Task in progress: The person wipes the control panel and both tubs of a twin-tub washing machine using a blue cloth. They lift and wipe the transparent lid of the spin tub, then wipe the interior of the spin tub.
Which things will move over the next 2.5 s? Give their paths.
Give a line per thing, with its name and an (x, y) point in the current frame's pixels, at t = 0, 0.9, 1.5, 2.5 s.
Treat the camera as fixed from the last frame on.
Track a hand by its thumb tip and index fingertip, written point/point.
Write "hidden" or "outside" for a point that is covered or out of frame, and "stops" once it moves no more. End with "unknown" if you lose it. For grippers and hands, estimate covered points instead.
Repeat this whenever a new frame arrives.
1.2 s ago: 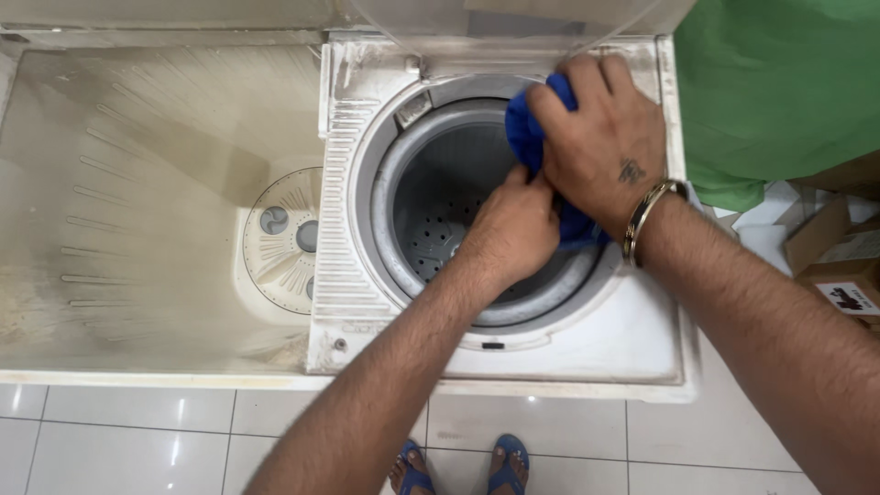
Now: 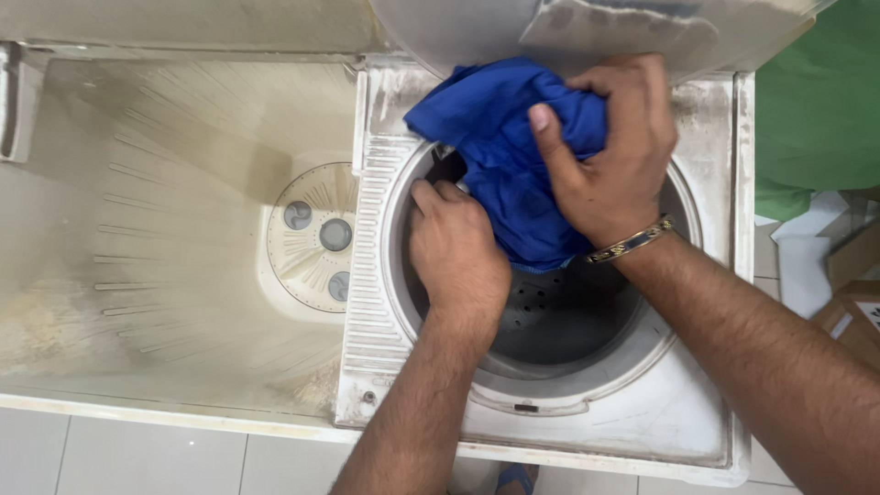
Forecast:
blue cloth: (512, 151) (492, 130) (482, 161) (519, 165)
left hand: (471, 235)/(450, 200) (488, 211)/(458, 129) (473, 231)/(462, 212) (471, 230)/(469, 206)
right hand: (542, 109)/(581, 91) (497, 205)/(508, 149) (502, 210)/(476, 154) (550, 198)/(553, 169)

